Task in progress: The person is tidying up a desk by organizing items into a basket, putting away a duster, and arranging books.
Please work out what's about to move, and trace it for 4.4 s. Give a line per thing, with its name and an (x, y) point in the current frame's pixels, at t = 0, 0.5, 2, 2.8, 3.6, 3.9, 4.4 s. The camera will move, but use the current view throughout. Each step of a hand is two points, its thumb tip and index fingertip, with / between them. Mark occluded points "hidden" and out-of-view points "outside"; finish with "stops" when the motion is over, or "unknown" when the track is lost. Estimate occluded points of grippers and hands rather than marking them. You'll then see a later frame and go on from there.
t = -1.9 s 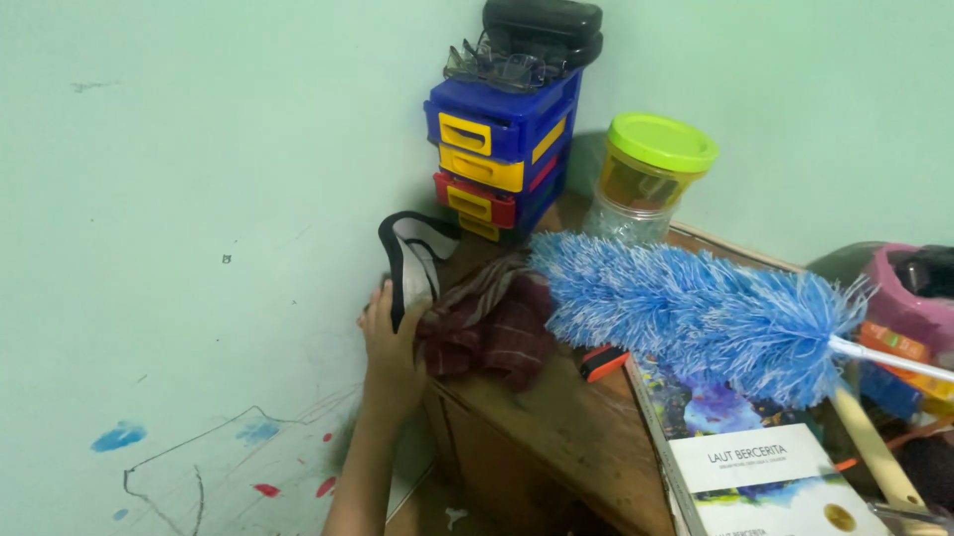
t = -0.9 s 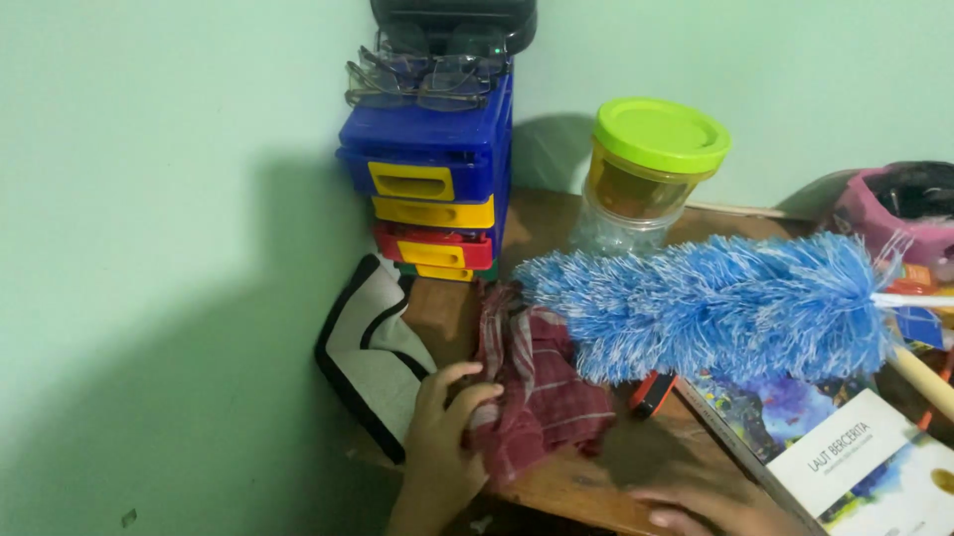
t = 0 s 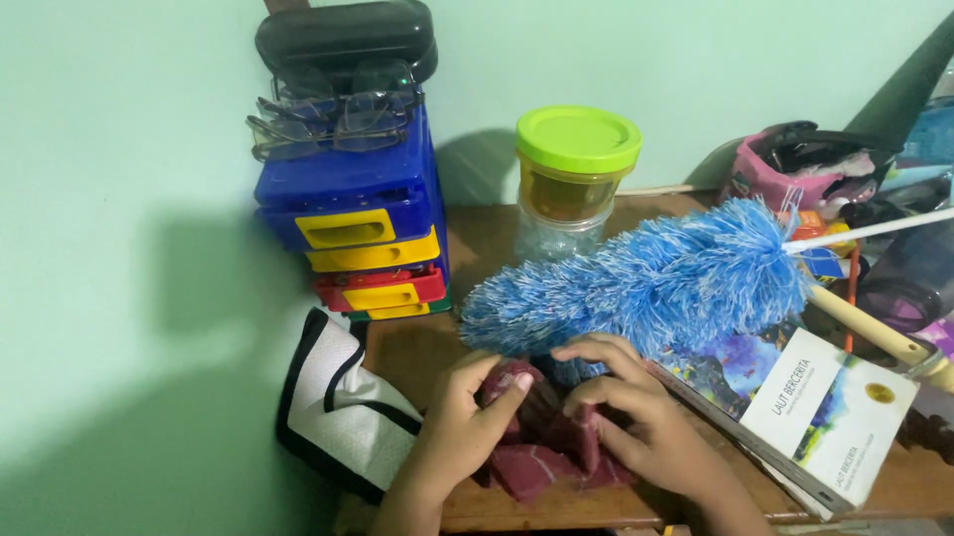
maroon striped cloth: (540, 439) (582, 399) (641, 333) (568, 415) (583, 424) (574, 411) (567, 415)
left hand: (529, 381)/(521, 379) (445, 355)/(463, 345) (430, 347)/(395, 243) (450, 439)/(454, 409) (458, 453)/(463, 385) (473, 429)/(457, 349) (460, 420)/(451, 364)
right hand: (585, 416)/(572, 403) (692, 361)/(700, 351) (874, 411)/(876, 385) (679, 490)/(670, 471) (731, 442)/(719, 428) (691, 424)/(689, 406) (700, 442)/(709, 400)

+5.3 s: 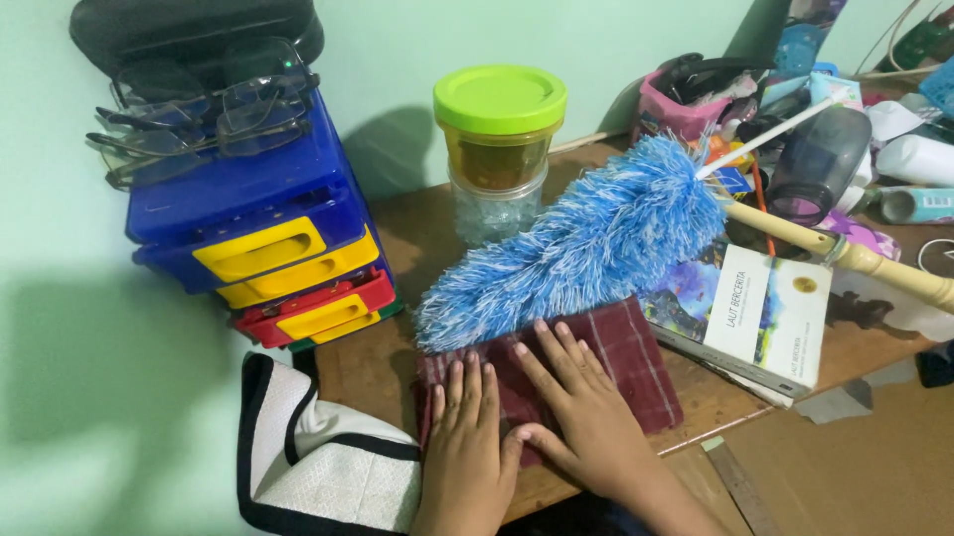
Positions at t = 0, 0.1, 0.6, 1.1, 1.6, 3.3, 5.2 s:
maroon striped cloth: (549, 381) (545, 382) (542, 380) (538, 390) (498, 378) (409, 359) (348, 358)
left hand: (525, 424)/(480, 360) (523, 426)/(483, 363) (525, 422)/(473, 348) (537, 443)/(496, 365) (509, 435)/(471, 363) unknown
right hand: (514, 432)/(522, 346) (516, 432)/(522, 350) (530, 428)/(537, 343) (542, 467)/(540, 352) (510, 439)/(505, 345) (423, 467)/(384, 433) (338, 219)/(350, 139)

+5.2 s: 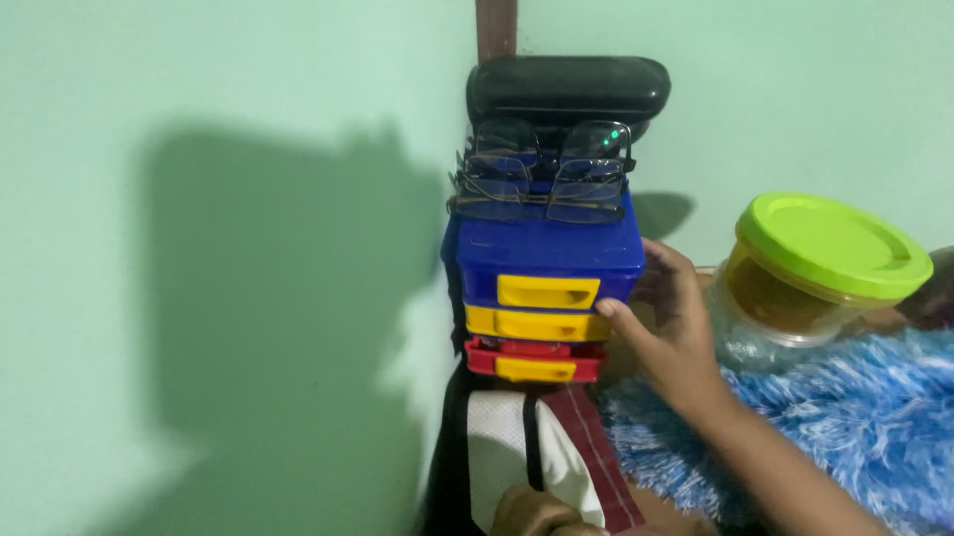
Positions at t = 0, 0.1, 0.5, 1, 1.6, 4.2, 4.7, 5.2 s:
maroon striped cloth: (589, 447) (589, 447) (605, 446) (556, 397) (556, 397) hidden hidden hidden
white cap with black trim: hidden hidden (541, 480) (520, 478) (564, 495) (635, 471) stops
Laut Bercerita book: outside outside outside outside outside (910, 458) (877, 503) (867, 533)
right hand: (606, 306)/(639, 240) (604, 305)/(642, 229) (611, 422)/(575, 373) (561, 488)/(508, 463) (613, 489)/(576, 445) outside (933, 508)/(941, 420) outside

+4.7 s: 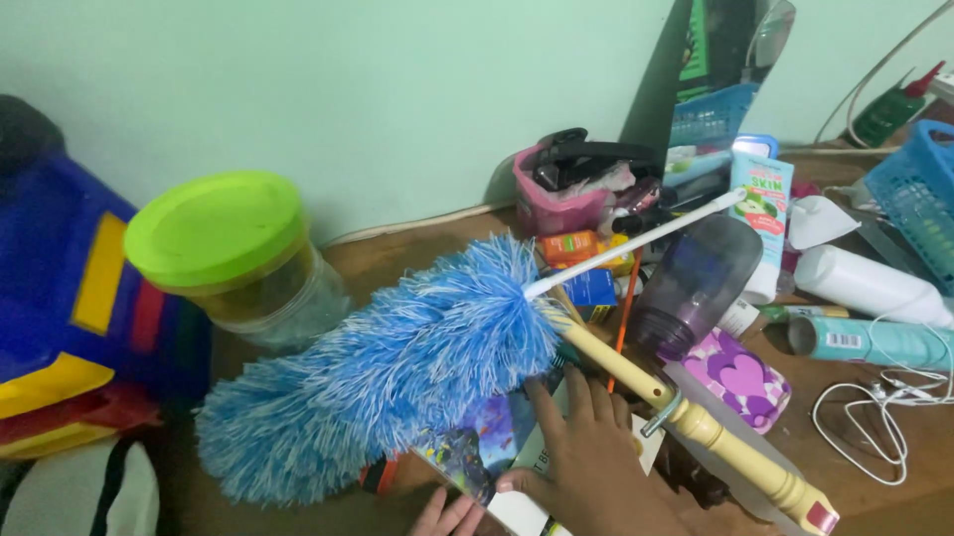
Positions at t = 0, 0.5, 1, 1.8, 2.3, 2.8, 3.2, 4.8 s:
Laut Bercerita book: (514, 459) (501, 517) outside outside (147, 259) (380, 207) (392, 264) (213, 170)
blue fluffy duster: (395, 365) (395, 365) (395, 365) (496, 310) (552, 171) (599, 54) (605, 157) hidden
right hand: (500, 481)/(528, 374) (522, 500)/(521, 415) outside/(489, 444) (625, 284)/(597, 254) unknown

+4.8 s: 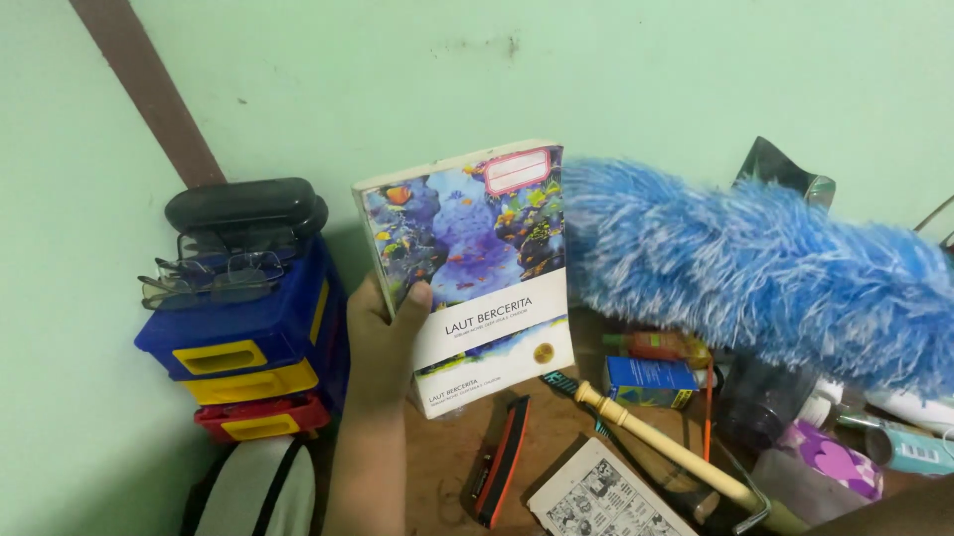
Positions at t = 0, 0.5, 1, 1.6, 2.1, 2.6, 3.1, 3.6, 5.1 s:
Laut Bercerita book: (473, 280) (485, 285) (475, 282) (453, 283) (265, 265) (285, 249) (348, 262) (364, 309) (349, 325)
blue fluffy duster: hidden hidden (758, 382) (691, 428) (691, 460) stops
stacked jars with green lid: (417, 298) (417, 298) (417, 298) (417, 298) (417, 298) (449, 351) (449, 341) (450, 332) (448, 327)
left hand: (425, 286)/(430, 266) (439, 299)/(440, 281) (412, 293)/(420, 262) (401, 301)/(406, 276) (280, 340)/(256, 329) (319, 306)/(292, 301) (370, 300)/(343, 290) (379, 339)/(344, 332) (404, 374)/(381, 345)

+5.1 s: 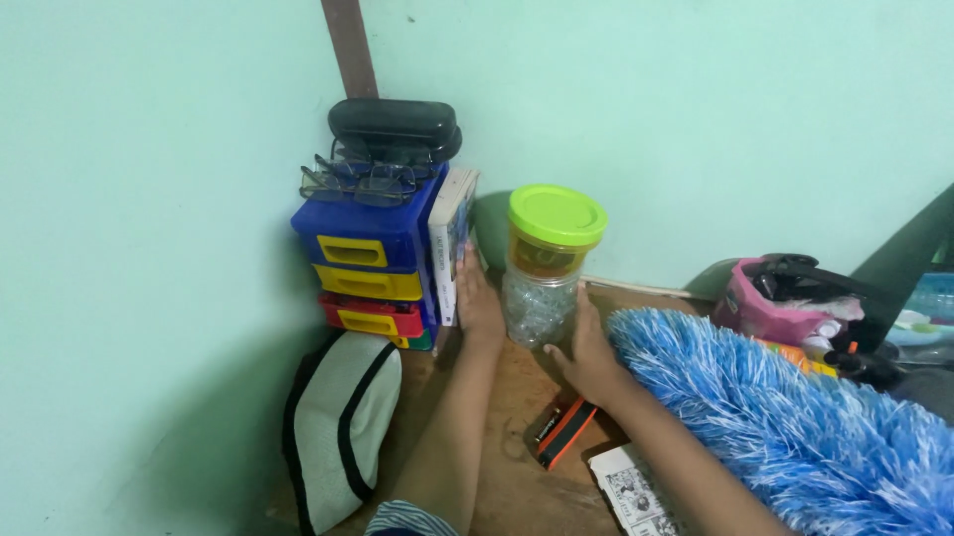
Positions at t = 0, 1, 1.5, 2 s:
blue fluffy duster: (790, 420) (790, 420) (790, 420) (758, 427)
black-and-white comic booklet: (638, 494) (638, 494) outside (666, 518)
orange and black utility knife: (566, 432) (583, 409) (577, 429) (577, 429)
left hand: (489, 299)/(473, 268) (622, 501)/(587, 494) outside/(681, 488) outside
right hand: (547, 349)/(585, 282) (590, 345)/(596, 309) (845, 374)/(862, 341) outside

